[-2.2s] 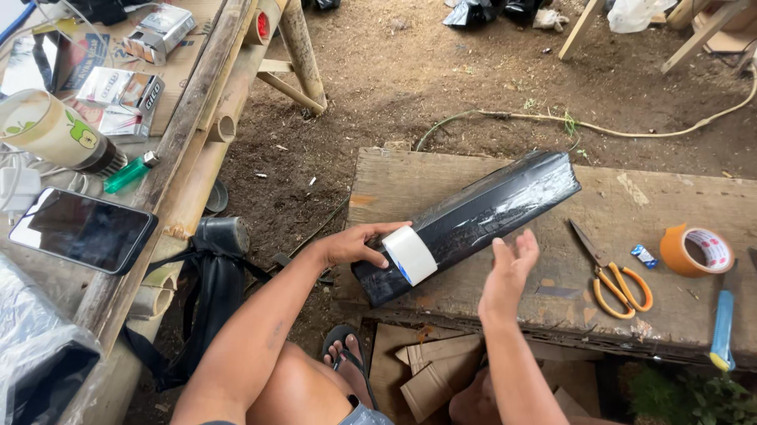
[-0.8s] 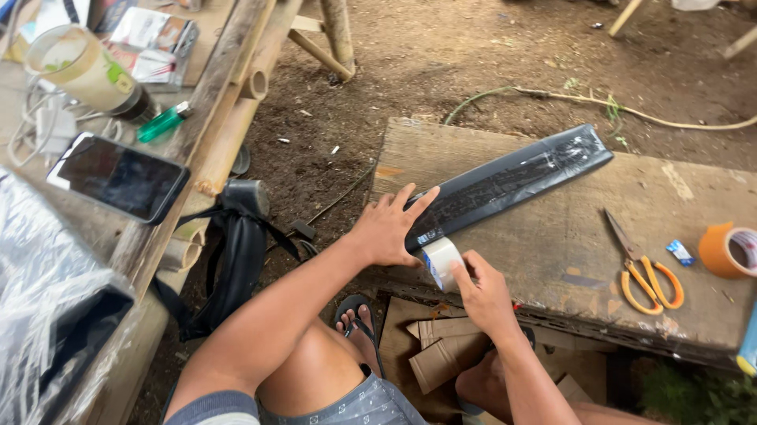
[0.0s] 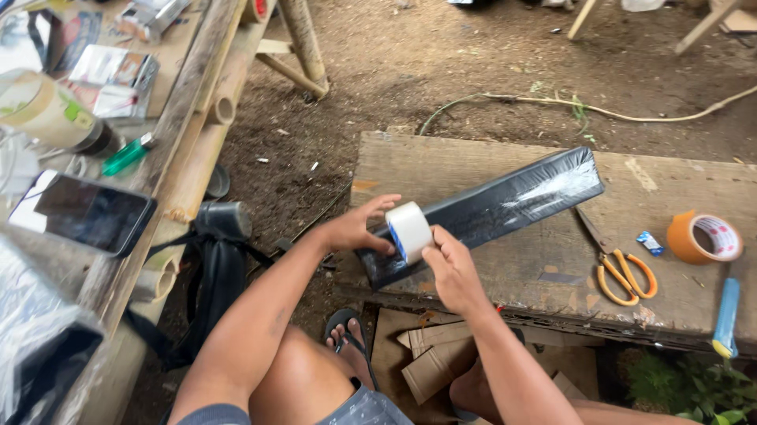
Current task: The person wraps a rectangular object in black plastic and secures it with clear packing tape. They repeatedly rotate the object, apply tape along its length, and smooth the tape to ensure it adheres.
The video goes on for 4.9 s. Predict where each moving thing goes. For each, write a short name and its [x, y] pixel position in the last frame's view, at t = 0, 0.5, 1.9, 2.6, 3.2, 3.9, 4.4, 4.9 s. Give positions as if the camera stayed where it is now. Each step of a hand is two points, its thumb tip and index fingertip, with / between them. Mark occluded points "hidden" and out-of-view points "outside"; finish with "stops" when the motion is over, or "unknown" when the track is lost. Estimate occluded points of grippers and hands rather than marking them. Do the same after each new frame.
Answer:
long box wrapped in black plastic: [483, 215] [479, 192] [472, 196] stops
clear packing tape roll: [409, 231] [398, 213] [431, 290] [435, 283] [433, 281] [452, 324] [460, 335] [470, 222]
loose cutter blade: [564, 279] [564, 279] [564, 279] [554, 272] hidden hidden [513, 281] [545, 283]
left hand: [391, 253]/[400, 194] [390, 262]/[378, 204] [416, 256]/[403, 246] [441, 272]/[408, 243] [437, 270]/[424, 262] [465, 323]/[459, 300] [474, 314]/[473, 289] [469, 185]/[463, 171]
right hand: [427, 250]/[414, 243] [413, 218]/[413, 223] [440, 276]/[436, 285] [552, 277]/[554, 268] [432, 253]/[421, 247] [412, 255]/[420, 213] [505, 287]/[516, 272] [482, 256]/[488, 244]

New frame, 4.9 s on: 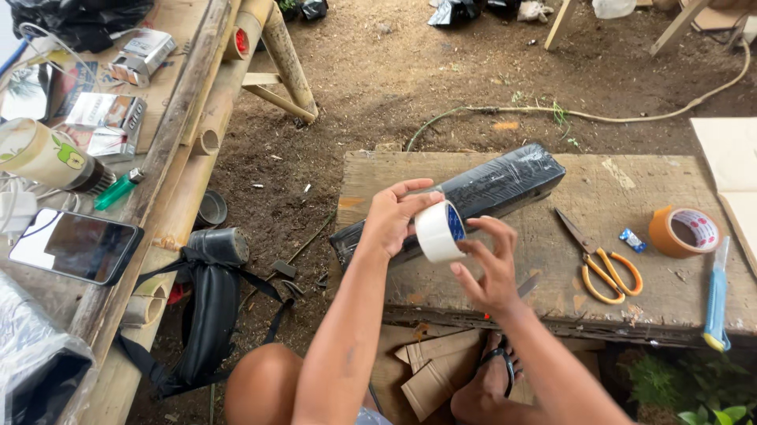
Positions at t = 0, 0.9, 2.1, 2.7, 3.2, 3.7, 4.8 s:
long box wrapped in black plastic: [455, 203] [455, 203] [452, 211] [454, 213] [452, 238] [443, 214] [444, 221]
clear packing tape roll: [440, 231] [444, 238] [443, 247] [443, 257] [431, 250] [413, 209] [434, 276]
left hand: [435, 197]/[431, 183] [417, 190]/[403, 179] [403, 261]/[383, 206] [400, 259]/[383, 204] [387, 264]/[386, 231] [395, 278]/[381, 204] [396, 275]/[379, 205]
right hand: [453, 264]/[459, 251] [446, 226]/[444, 241] [448, 239]/[446, 257] [450, 249]/[448, 265] [434, 232]/[429, 247] [423, 211]/[421, 224] [441, 267]/[444, 279]

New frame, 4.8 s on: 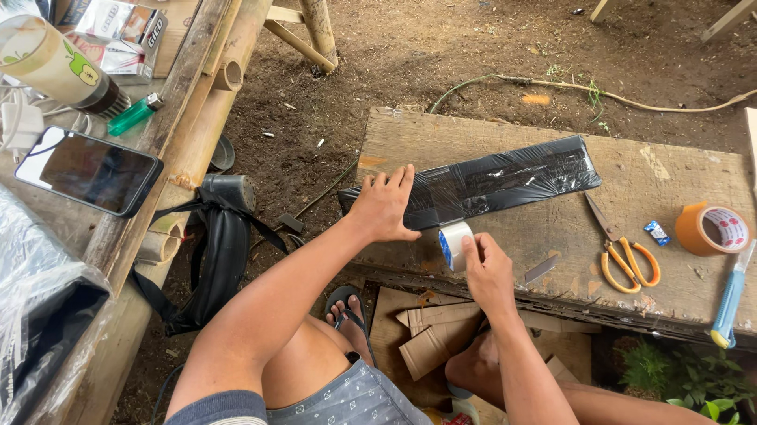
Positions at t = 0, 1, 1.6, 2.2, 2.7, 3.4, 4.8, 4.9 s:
long box wrapped in black plastic: [471, 190] [458, 152] [456, 156] [454, 160] [478, 208] [471, 179] [465, 182] [461, 182]
clear packing tape roll: [457, 244] [435, 144] [450, 195] [451, 205] [467, 235] [440, 156] [455, 232] [458, 234]
left hand: [415, 240]/[407, 166] [412, 206]/[398, 147] [412, 204]/[398, 147] [402, 212]/[406, 140] [416, 252]/[416, 168] [414, 226]/[406, 169] [481, 162]/[459, 136] [484, 165]/[458, 146]
right hand: [466, 236]/[465, 248] [453, 146]/[449, 158] [466, 189]/[462, 202] [465, 201]/[462, 212] [480, 219]/[478, 239] [456, 163]/[452, 168] [470, 225]/[471, 233] [473, 229]/[473, 237]

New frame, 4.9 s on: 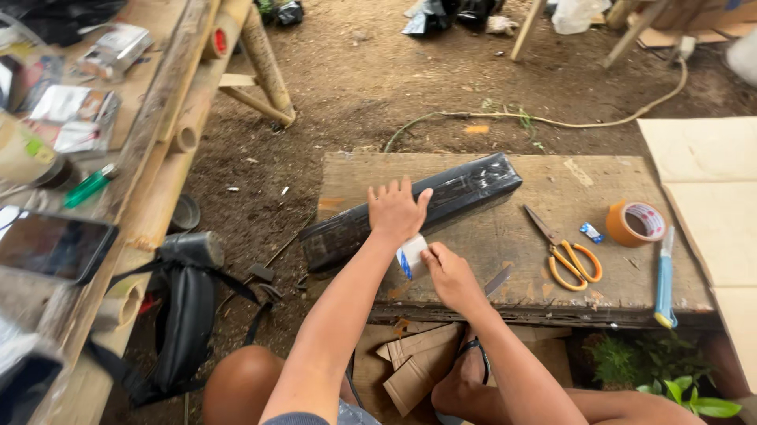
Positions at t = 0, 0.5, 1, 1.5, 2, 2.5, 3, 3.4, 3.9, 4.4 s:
clear packing tape roll: [413, 257] [416, 269] [419, 269] [419, 267] [420, 267] [417, 264] [417, 266] [436, 331] [436, 262] [469, 239]
loose cutter blade: [497, 280] [497, 280] [495, 282] [493, 284] [429, 228] [454, 263] [457, 257] [457, 257] hidden hidden
left hand: [427, 192]/[404, 178] [423, 185]/[403, 161] [413, 256]/[395, 222] [415, 259]/[399, 233] [413, 255]/[402, 247] [416, 255]/[413, 241] [418, 262]/[409, 247] [448, 315]/[451, 306] [427, 247]/[418, 224] [437, 174]/[429, 159]
right hand: [424, 251]/[427, 258] [427, 256]/[426, 261] [455, 270]/[440, 253] [503, 286]/[502, 277] [449, 229]/[441, 226] [466, 248]/[458, 253] [398, 235]/[382, 200] [392, 239]/[385, 199] [470, 237]/[446, 229] [468, 225]/[473, 247]

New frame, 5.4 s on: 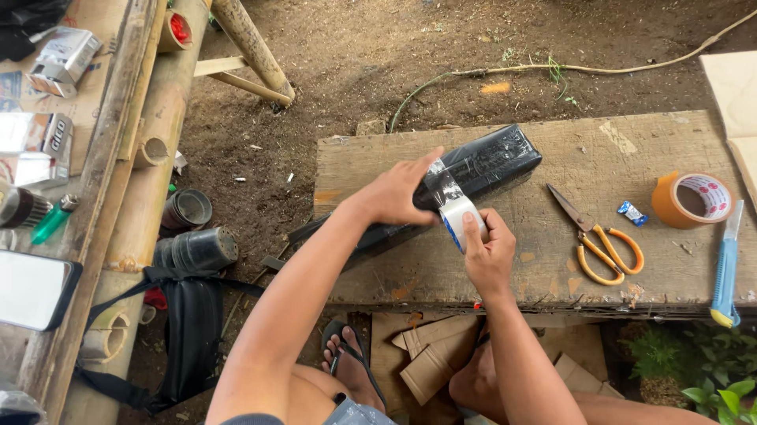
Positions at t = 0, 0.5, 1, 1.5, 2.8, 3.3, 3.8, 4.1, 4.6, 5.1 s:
long box wrapped in black plastic: [420, 198] [418, 196] [406, 235] [398, 206] [409, 228] [390, 202] [389, 207] [389, 207] [384, 206] [393, 236]
clear packing tape roll: [462, 224] [459, 231] [434, 240] [417, 177] [429, 245] [404, 184] [418, 222] [427, 251] [426, 246] [422, 248]
left hand: [434, 221]/[440, 147] [428, 224]/[434, 142] [411, 235]/[421, 168] [397, 241]/[379, 179] [360, 267]/[356, 182] [373, 243]/[356, 179] [377, 253]/[359, 186] [378, 253]/[359, 187] [376, 249]/[365, 179] [370, 252]/[358, 184]
right hand: [468, 213]/[465, 227] [470, 225]/[464, 237] [446, 220]/[435, 232] [428, 191]/[429, 192] [445, 235]/[432, 234] [420, 196]/[411, 192] [431, 219]/[432, 228] [437, 235]/[439, 249] [434, 239]/[438, 252] [434, 226]/[429, 240]

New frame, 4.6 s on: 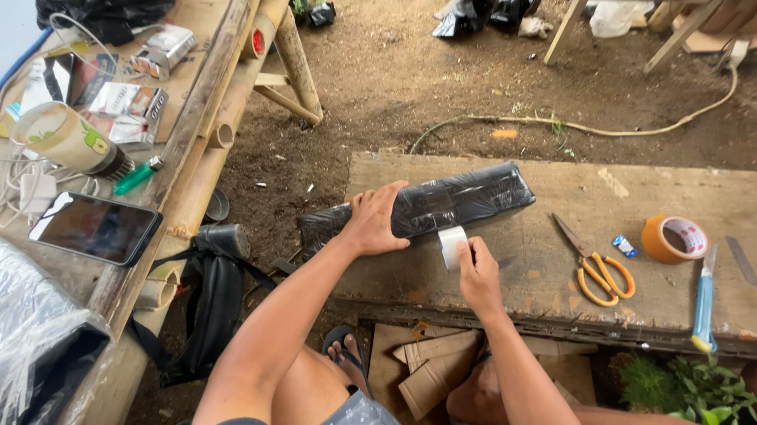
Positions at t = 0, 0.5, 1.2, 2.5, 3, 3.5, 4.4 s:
long box wrapped in black plastic: [416, 210] [419, 239] [414, 217] stops
clear packing tape roll: [453, 247] [453, 244] [447, 217] [459, 271] [459, 273] [454, 271] [459, 300]
loose cutter blade: hidden hidden hidden hidden [500, 264] [462, 234] hidden
left hand: [407, 246]/[406, 183] [403, 247]/[394, 190] [403, 250]/[401, 195] [442, 215]/[434, 202] [464, 263]/[441, 226] [462, 260]/[453, 251] [473, 293]/[463, 276]
right hand: [462, 240]/[462, 254] [466, 225]/[459, 239] [461, 211]/[457, 225] [471, 256]/[462, 265] [504, 272]/[498, 261] [484, 241]/[477, 237] [437, 235]/[425, 201]

